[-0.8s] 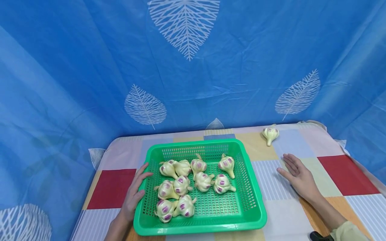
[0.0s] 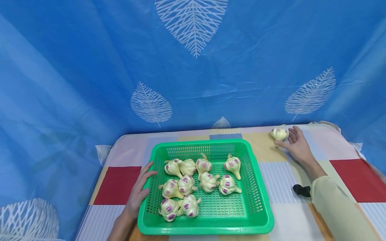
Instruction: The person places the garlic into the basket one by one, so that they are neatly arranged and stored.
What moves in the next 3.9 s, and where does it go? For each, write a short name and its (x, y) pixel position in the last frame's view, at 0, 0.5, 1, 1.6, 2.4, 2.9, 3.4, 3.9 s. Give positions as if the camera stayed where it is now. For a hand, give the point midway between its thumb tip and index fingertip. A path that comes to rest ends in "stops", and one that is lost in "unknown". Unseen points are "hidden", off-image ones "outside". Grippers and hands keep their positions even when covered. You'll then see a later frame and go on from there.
white garlic bulb with purple marks: (279, 135) (278, 135) (280, 137) (275, 144) (234, 178) (217, 197) (211, 206) (207, 208)
right hand: (288, 133) (282, 130) (283, 133) (278, 142) (234, 178) (216, 200) (210, 210) (207, 214)

